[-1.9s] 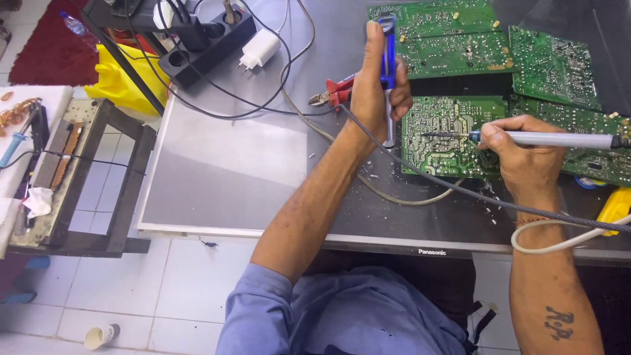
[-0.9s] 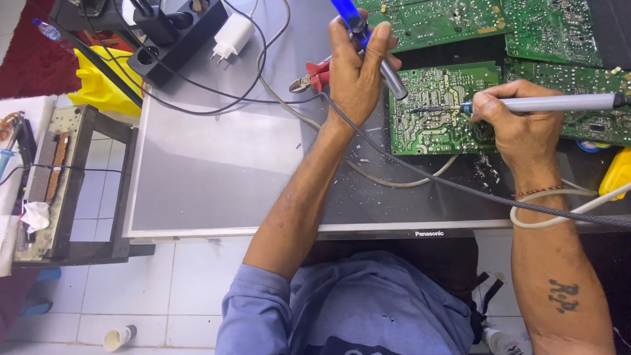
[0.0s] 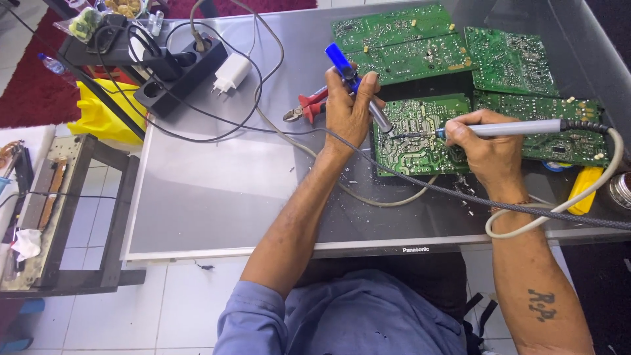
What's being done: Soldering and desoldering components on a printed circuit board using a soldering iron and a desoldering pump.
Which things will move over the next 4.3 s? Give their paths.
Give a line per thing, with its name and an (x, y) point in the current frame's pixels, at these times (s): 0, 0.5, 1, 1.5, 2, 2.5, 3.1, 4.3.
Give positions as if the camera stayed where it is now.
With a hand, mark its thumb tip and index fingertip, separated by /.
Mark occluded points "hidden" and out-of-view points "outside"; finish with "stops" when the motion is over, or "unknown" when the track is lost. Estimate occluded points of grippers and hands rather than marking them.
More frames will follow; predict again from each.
blue and silver desoldering pump: (360, 91) (361, 91) (324, 81) (326, 78) (336, 84) (339, 84) (342, 84) (334, 84)
left hand: (371, 77)/(357, 72) (372, 78)/(360, 79) (317, 60)/(312, 59) (320, 58)/(314, 56) (335, 63)/(327, 62) (338, 64)/(329, 62) (343, 65)/(334, 64) (326, 63)/(317, 40)

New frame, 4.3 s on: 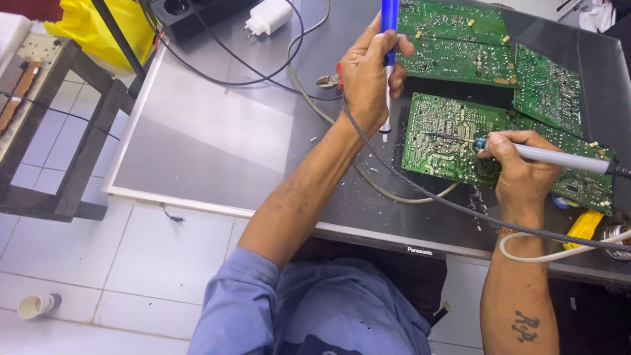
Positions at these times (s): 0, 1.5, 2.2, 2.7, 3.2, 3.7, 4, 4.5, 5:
blue and silver desoldering pump: (388, 61) (420, 73) (409, 65) (396, 54) (397, 56) (400, 59) (405, 67) stops
left hand: (391, 35)/(386, 6) (441, 65)/(423, 58) (424, 52)/(414, 55) (409, 38)/(395, 31) (410, 37)/(395, 31) (416, 41)/(400, 38) (422, 51)/(407, 50) stops

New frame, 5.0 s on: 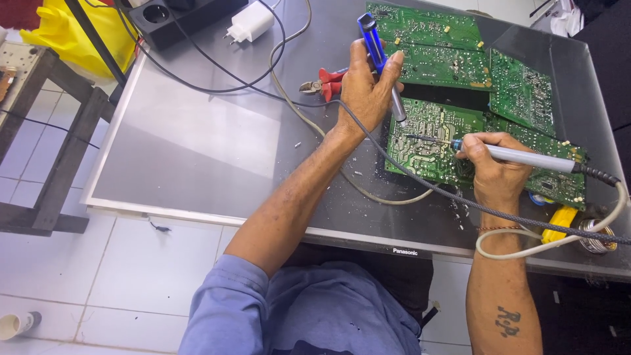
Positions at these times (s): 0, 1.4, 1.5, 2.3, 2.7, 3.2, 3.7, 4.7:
blue and silver desoldering pump: (384, 70) (378, 70) (378, 66) (396, 68) (399, 73) (401, 78) (370, 58) (383, 70)
left hand: (397, 55)/(385, 52) (378, 40)/(377, 5) (380, 41)/(376, 4) (415, 60)/(400, 51) (419, 69)/(405, 59) (420, 72)/(406, 60) (378, 40)/(368, 40) (401, 57)/(385, 58)

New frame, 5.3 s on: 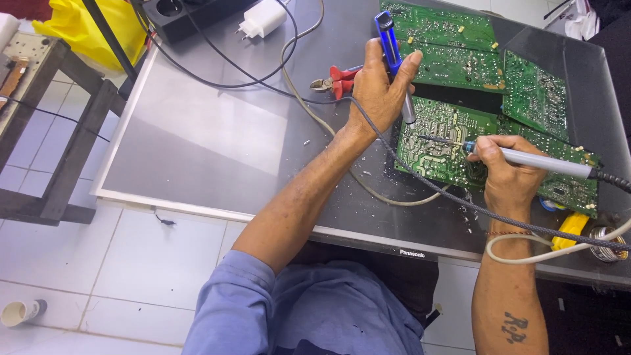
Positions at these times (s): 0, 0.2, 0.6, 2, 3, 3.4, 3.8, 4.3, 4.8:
blue and silver desoldering pump: (396, 69) (386, 82) (384, 124) (377, 129) (388, 85) (396, 76) (408, 80) (411, 81) (399, 68)
left hand: (416, 57)/(399, 61) (408, 60)/(392, 62) (403, 119)/(388, 107) (394, 133)/(392, 130) (414, 58)/(401, 61) (411, 58)/(397, 51) (428, 69)/(411, 67) (429, 72)/(413, 69) (413, 53)/(400, 46)
right hand: (483, 139)/(482, 140) (485, 139)/(484, 141) (482, 137)/(482, 139) (501, 144)/(503, 142) (490, 150)/(489, 149) (487, 151)/(485, 149) (487, 148)/(488, 149) (486, 148)/(487, 149) (483, 149)/(480, 147)

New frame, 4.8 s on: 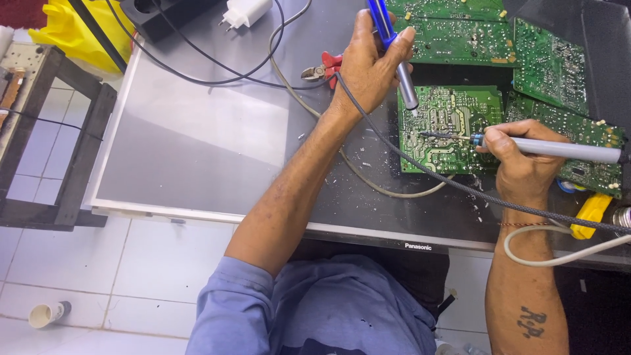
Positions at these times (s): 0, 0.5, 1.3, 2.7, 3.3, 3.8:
left hand: (407, 31)/(394, 25) (417, 41)/(399, 39) (413, 44)/(398, 44) (409, 43)/(393, 39) stops

